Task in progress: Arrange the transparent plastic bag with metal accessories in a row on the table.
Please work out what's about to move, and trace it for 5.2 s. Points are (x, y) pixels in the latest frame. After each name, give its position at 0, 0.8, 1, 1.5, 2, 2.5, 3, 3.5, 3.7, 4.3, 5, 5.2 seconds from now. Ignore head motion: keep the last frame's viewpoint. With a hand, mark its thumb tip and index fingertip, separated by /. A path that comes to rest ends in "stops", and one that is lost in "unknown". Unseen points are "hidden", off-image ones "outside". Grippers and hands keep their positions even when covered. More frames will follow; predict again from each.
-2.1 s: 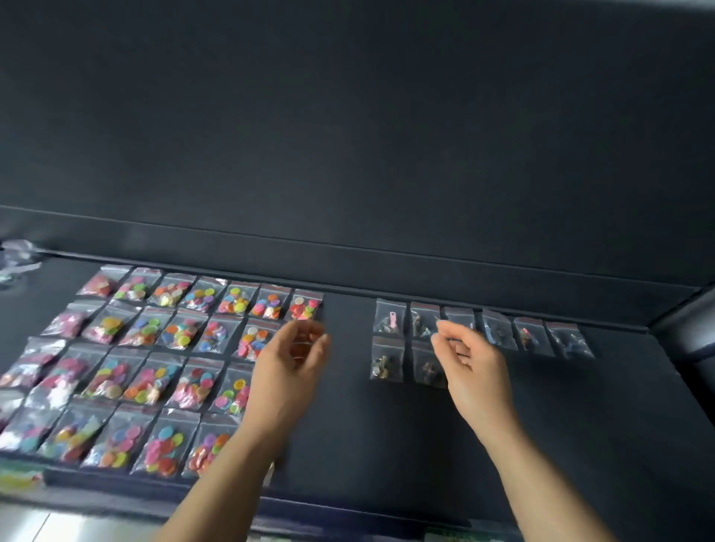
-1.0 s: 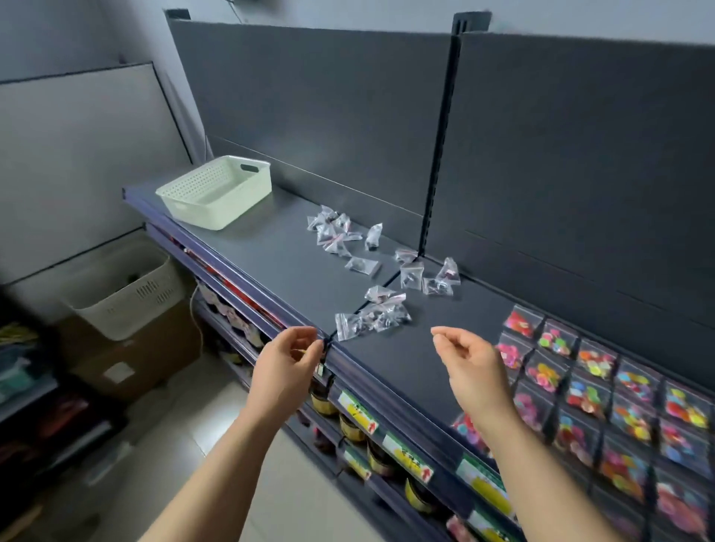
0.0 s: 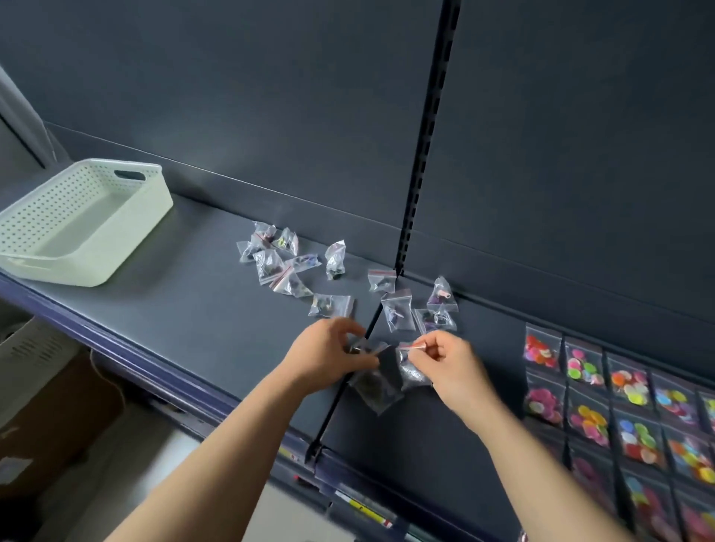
clear zip bag of metal accessories: (411, 364) (394, 388) (469, 445) outside outside outside outside outside outside stops
clear zip bag of metal accessories: (366, 348) (324, 348) (387, 402) hidden hidden hidden hidden outside outside outside outside outside
clear zip bag of metal accessories: (327, 392) (308, 374) hidden hidden hidden hidden hidden hidden hidden hidden hidden hidden
left hand: (376, 356)/(363, 338) (331, 326)/(335, 345) (411, 380)/(406, 380) outside outside outside outside outside outside outside outside outside
right hand: (411, 351)/(410, 353) (407, 389)/(415, 402) (472, 445)/(495, 457) outside outside outside outside outside outside outside outside outside

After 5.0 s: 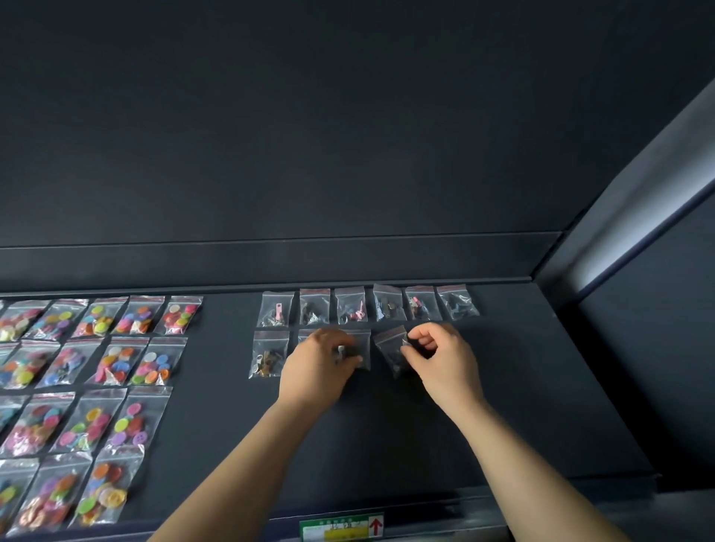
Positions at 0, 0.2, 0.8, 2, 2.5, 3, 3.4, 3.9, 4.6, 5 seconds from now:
clear zip bag of metal accessories: (392, 350) (392, 348) (395, 345) hidden (408, 349) stops
clear zip bag of metal accessories: (340, 352) (341, 352) (342, 349) (417, 346) (446, 343) (434, 342) (431, 345) (434, 344) (441, 345) (444, 345)
clear zip bag of metal accessories: hidden hidden hidden hidden hidden hidden hidden hidden (442, 328) (462, 330)
left hand: (359, 355)/(356, 339) (358, 354)/(357, 338) (357, 350)/(353, 334) (414, 359)/(410, 348) (393, 348)/(392, 337) (395, 348)/(399, 329) (392, 348)/(397, 333) (412, 322)/(403, 319) (448, 321)/(448, 314) (443, 316)/(444, 316)
right hand: (405, 347)/(408, 339) (398, 366)/(394, 341) (388, 360)/(395, 336) (434, 340)/(431, 343) (456, 337)/(457, 333) (436, 351)/(433, 328) (438, 349)/(432, 333) (442, 338)/(438, 321) (452, 337)/(455, 330) (485, 344)/(493, 340)

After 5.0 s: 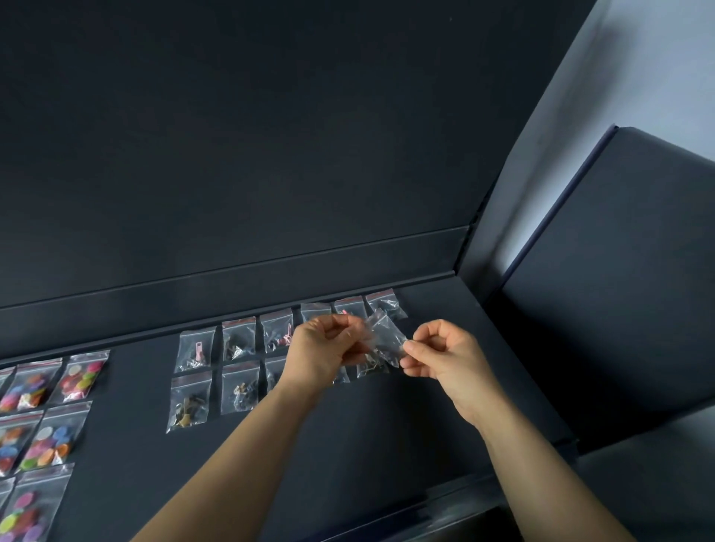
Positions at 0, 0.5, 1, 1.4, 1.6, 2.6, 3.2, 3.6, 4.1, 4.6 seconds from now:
clear zip bag of metal accessories: (384, 338) (406, 342) stops
left hand: (362, 327)/(364, 327) (369, 354)/(366, 337) (372, 356)/(365, 342) (366, 310)/(376, 299) (369, 304)/(383, 292) (372, 317)/(375, 301) (367, 356)/(361, 339) (109, 429)/(113, 417) unknown
right hand: (407, 347)/(413, 343) (416, 354)/(415, 340) (397, 356)/(400, 346) (417, 325)/(407, 315) (412, 325)/(402, 317) (411, 345)/(409, 329) (402, 353)/(396, 334) (278, 339)/(266, 332) outside outside

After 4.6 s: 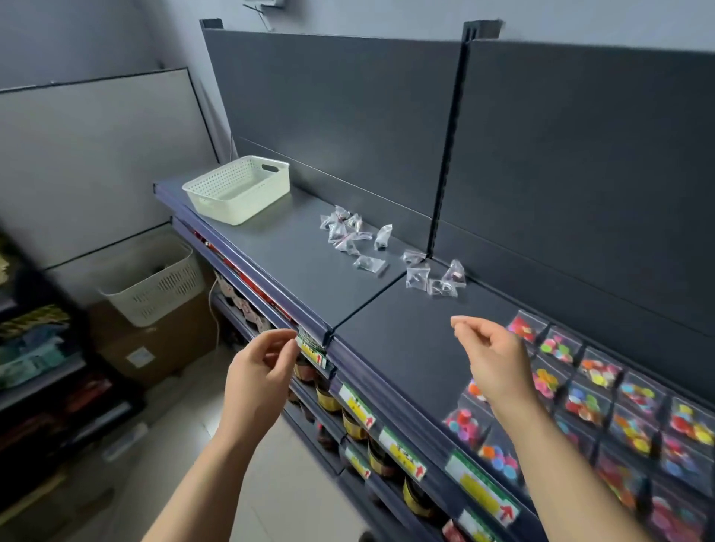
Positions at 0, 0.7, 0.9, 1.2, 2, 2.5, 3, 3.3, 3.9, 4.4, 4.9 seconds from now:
clear zip bag of metal accessories: (383, 237) (383, 237) (383, 237) (383, 237) (386, 231) (472, 332) outside outside outside outside outside
clear zip bag of metal accessories: (370, 265) (370, 265) (370, 265) (366, 261) (385, 246) (467, 348) outside outside outside outside outside
clear zip bag of metal accessories: hidden hidden (347, 248) (327, 229) (334, 216) (418, 269) hidden hidden hidden hidden outside
left hand: (296, 341)/(302, 335) (348, 242)/(344, 231) (345, 245)/(344, 245) (318, 227)/(318, 226) (335, 215)/(330, 217) (434, 282)/(432, 283) outside outside outside outside outside
right hand: (460, 324)/(451, 318) (386, 248)/(381, 245) (373, 257)/(377, 251) (367, 260)/(364, 258) (386, 237)/(398, 225) (474, 315)/(483, 316) outside outside outside outside outside

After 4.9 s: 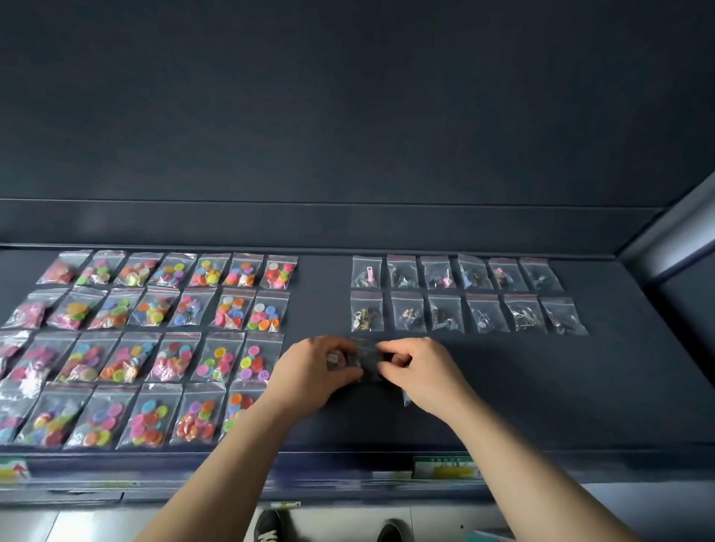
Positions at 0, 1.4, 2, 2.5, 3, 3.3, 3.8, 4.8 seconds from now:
clear zip bag of metal accessories: (407, 397) (419, 350) (416, 364) (410, 365) (419, 373) stops
clear zip bag of metal accessories: (336, 359) hidden (346, 364) (347, 363) (416, 334) (450, 343) (469, 339) (469, 346)
clear zip bag of metal accessories: hidden hidden hidden hidden (375, 328) (393, 336) (407, 342) (398, 336)
left hand: (361, 369)/(357, 349) (407, 358)/(399, 362) (367, 368)/(368, 348) (370, 370)/(366, 347) (409, 325)/(424, 313) (442, 338)/(439, 337) (456, 346)/(448, 350) (441, 341)/(442, 333)
right hand: (378, 359)/(374, 336) (438, 346)/(438, 343) (421, 353)/(421, 334) (411, 369)/(405, 347) (435, 342)/(432, 339) (466, 339)/(465, 340) (481, 345)/(478, 343) (484, 346)/(482, 345)

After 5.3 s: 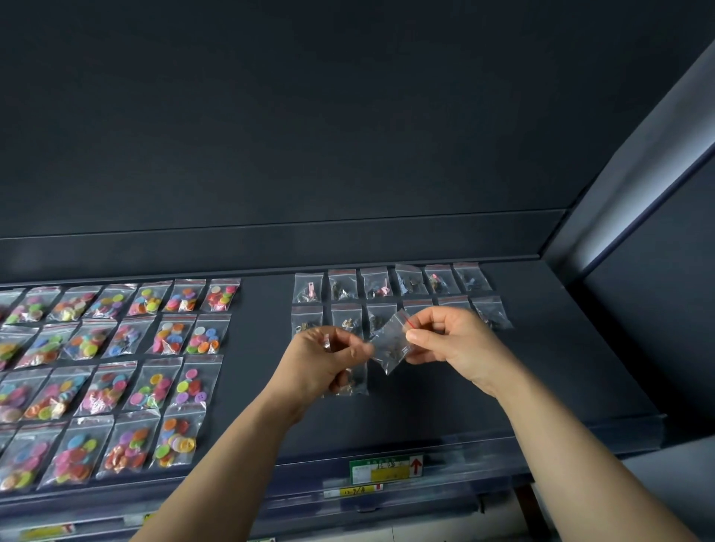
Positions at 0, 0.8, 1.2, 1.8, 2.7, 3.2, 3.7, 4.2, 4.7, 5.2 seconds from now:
clear zip bag of metal accessories: (390, 342) (387, 368) (388, 369) (393, 372) (393, 372) (393, 372) (393, 372) (393, 372) hidden hidden
clear zip bag of metal accessories: (326, 341) (328, 364) (354, 352) (400, 332) (435, 358) (430, 360) (434, 362) hidden hidden hidden
left hand: (373, 350)/(362, 355) (353, 378)/(349, 352) (347, 333)/(343, 336) (399, 331)/(402, 331) (409, 354)/(404, 330) (397, 375)/(390, 347) (399, 372)/(391, 346) (305, 339)/(305, 333) outside outside
right hand: (409, 336)/(404, 333) (395, 375)/(385, 357) (397, 373)/(386, 355) (412, 344)/(412, 344) (443, 367)/(451, 350) (439, 373)/(434, 352) (434, 376)/(428, 351) (404, 320)/(396, 308) (71, 355)/(70, 352) outside

